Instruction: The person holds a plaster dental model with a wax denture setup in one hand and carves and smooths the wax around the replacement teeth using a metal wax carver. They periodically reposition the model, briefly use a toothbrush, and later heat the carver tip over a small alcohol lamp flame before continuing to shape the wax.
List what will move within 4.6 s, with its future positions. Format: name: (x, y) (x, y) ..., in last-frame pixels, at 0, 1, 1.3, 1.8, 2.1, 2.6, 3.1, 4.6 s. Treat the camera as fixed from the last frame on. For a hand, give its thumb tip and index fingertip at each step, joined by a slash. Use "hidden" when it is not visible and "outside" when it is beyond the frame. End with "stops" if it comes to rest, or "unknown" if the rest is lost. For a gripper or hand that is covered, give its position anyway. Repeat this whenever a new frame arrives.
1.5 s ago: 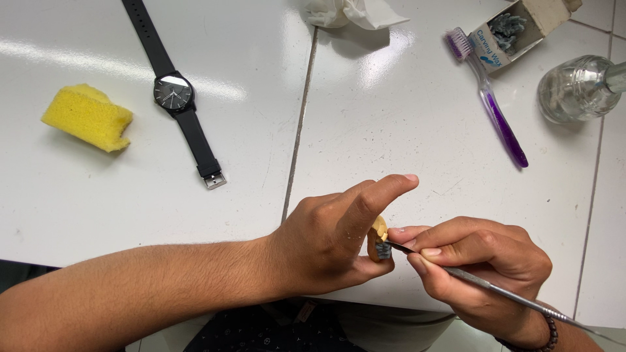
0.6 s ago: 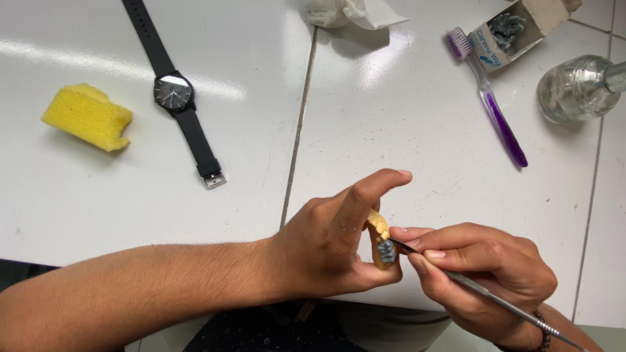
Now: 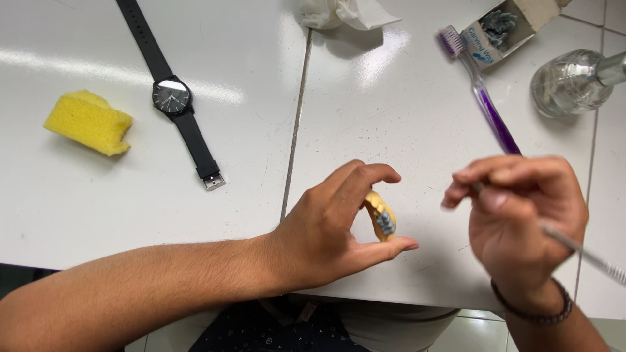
yellow dental model with blue wax teeth: (381, 216) (405, 275) (471, 242) (470, 252) (468, 250) (468, 242) (458, 247) (455, 213)
metal wax carver: (558, 237) outside outside outside outside outside outside outside
purple toothbrush: (481, 94) (481, 94) (481, 94) (481, 94) (481, 94) (481, 94) (481, 94) (523, 101)
left hand: (406, 248)/(394, 180) (403, 311)/(435, 213) (454, 273)/(460, 231) (451, 265)/(453, 245) (455, 262)/(459, 242) (452, 263)/(458, 242) (442, 259)/(448, 244) (435, 235)/(449, 202)
right hand: (493, 191)/(491, 177) (414, 290)/(482, 316) (461, 255)/(532, 291) (465, 269)/(539, 306) (461, 267)/(532, 309) (462, 265)/(537, 295) (455, 272)/(529, 304) (585, 155)/(602, 132)

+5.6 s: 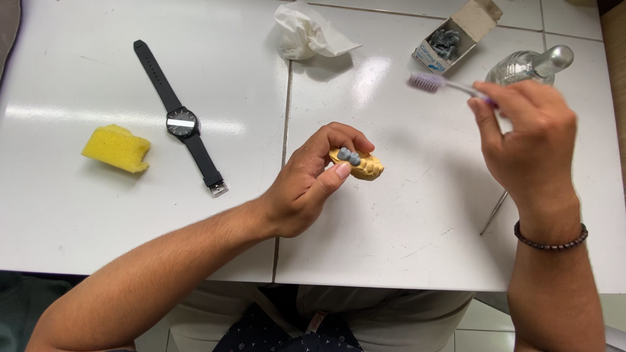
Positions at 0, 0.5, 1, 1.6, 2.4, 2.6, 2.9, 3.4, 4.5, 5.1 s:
yellow dental model with blue wax teeth: (358, 163) (315, 177) (270, 230) (307, 164) (314, 159) (316, 161) (315, 168) (325, 169) (323, 161) (329, 203)
metal wax carver: (497, 207) (496, 210) (457, 187) (371, 137) (368, 152) (371, 181) (385, 188) (386, 212) (387, 191) (403, 203)
purple toothbrush: (476, 94) (455, 118) stops
left hand: (346, 168)/(358, 159) (326, 177)/(325, 169) (249, 251)/(313, 238) (289, 160)/(351, 170) (294, 170)/(352, 156) (298, 186)/(349, 160) (326, 185)/(344, 159) (349, 172)/(350, 144) (348, 193)/(330, 168) (332, 228)/(332, 163)
right hand: (474, 107)/(478, 90) (498, 189)/(508, 171) (563, 195)/(547, 172) (366, 134)/(371, 129) (371, 144)/(377, 134) (358, 169)/(367, 157) (351, 185)/(361, 171) (348, 189)/(366, 186) (358, 160)/(341, 143) (336, 201)/(337, 219)

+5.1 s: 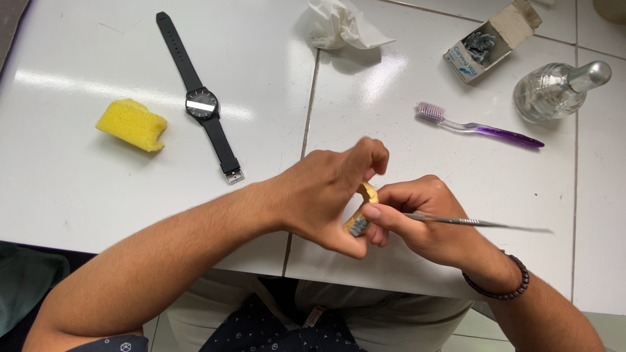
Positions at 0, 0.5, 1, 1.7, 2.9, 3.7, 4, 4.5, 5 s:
yellow dental model with blue wax teeth: (363, 209) (367, 203) (374, 189) (418, 171) (403, 172) (400, 176) stops
metal wax carver: (460, 221) (485, 222) (482, 205) (492, 226) (497, 236) (497, 244) stops
left hand: (364, 236)/(373, 168) (379, 221)/(391, 176) (380, 200)/(405, 164) (401, 178)/(412, 159) (386, 178)/(389, 162) (385, 178)/(383, 165) stops
right hand: (371, 208)/(367, 226) (387, 193)/(376, 219) (397, 176)/(379, 178) (412, 174)/(424, 152) (418, 184)/(430, 165) (416, 189)/(427, 171) stops

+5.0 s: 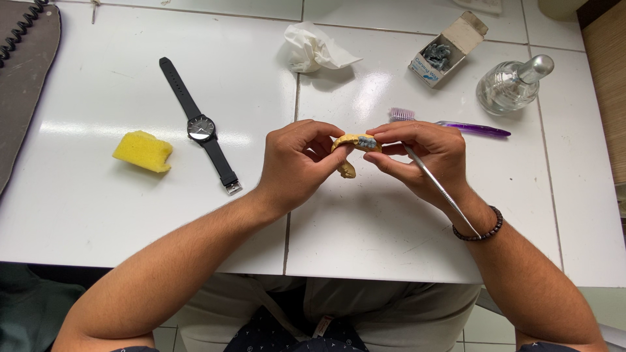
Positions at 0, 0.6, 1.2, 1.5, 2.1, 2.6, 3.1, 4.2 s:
yellow dental model with blue wax teeth: (355, 145) (351, 140) (341, 151) (339, 150) (340, 156) stops
metal wax carver: (441, 189) (439, 190) (430, 183) (418, 161) (425, 176) (419, 175) stops
left hand: (346, 148)/(341, 137) (343, 144)/(342, 128) (364, 172)/(343, 141) (363, 171)/(342, 140) (359, 172)/(343, 146) stops
right hand: (370, 157)/(375, 139) (370, 155)/(373, 136) (379, 152)/(380, 150) (372, 150)/(368, 137) (370, 155)/(378, 161) (365, 156)/(373, 161) stops

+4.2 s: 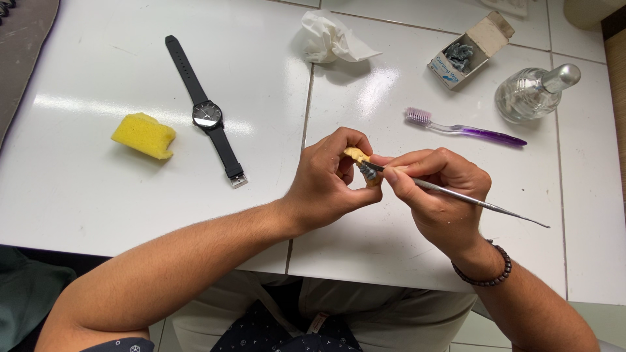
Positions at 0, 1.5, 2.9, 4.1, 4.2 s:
yellow dental model with blue wax teeth: (364, 165) (358, 171) (358, 171) (329, 147) (332, 147)
metal wax carver: (455, 195) (463, 180) (462, 188) (485, 125) (483, 127)
left hand: (380, 182)/(368, 155) (357, 188)/(357, 154) (367, 192)/(358, 151) (356, 166)/(332, 141) (358, 166)/(333, 141)
right hand: (394, 169)/(403, 177) (392, 167)/(405, 175) (390, 172)/(401, 180) (475, 96)/(413, 112) (465, 89)/(409, 123)

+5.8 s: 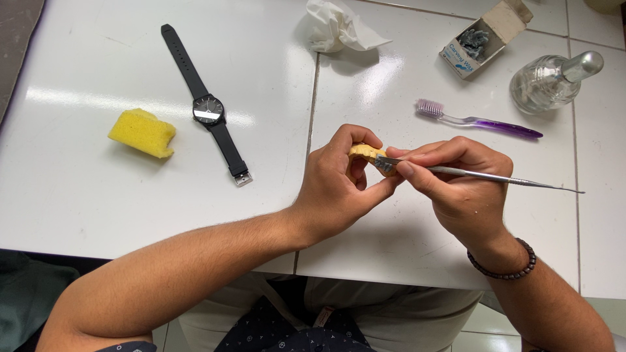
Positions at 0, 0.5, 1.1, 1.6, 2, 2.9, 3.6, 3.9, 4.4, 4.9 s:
yellow dental model with blue wax teeth: (375, 158) (374, 171) (364, 158) (340, 166) (329, 182) (331, 182) (312, 161) (322, 164) (308, 124) (321, 89)
metal wax carver: (479, 175) (474, 176) (464, 240) (454, 300) stops
glass alcohol lamp: (543, 85) (543, 85) (543, 85) (543, 85) (543, 85) (523, 94) (517, 88) stops
silver lamp cap: (583, 66) (583, 66) (583, 66) (583, 66) (615, 51) hidden (569, 118) stops
left hand: (396, 180)/(376, 150) (388, 191)/(376, 156) (386, 179)/(364, 147) (364, 190)/(342, 154) (354, 206)/(330, 168) (366, 206)/(336, 174) (342, 187)/(320, 153) (351, 187)/(336, 155) (342, 146)/(321, 119) (360, 108)/(332, 75)
right hand: (409, 162)/(417, 163) (406, 168)/(418, 171) (483, 109)/(479, 103) (571, 78)/(601, 76) (600, 61)/(623, 66) (507, 129)/(554, 95) (340, 181)/(333, 145) (343, 185)/(341, 156) (569, 0)/outside outside

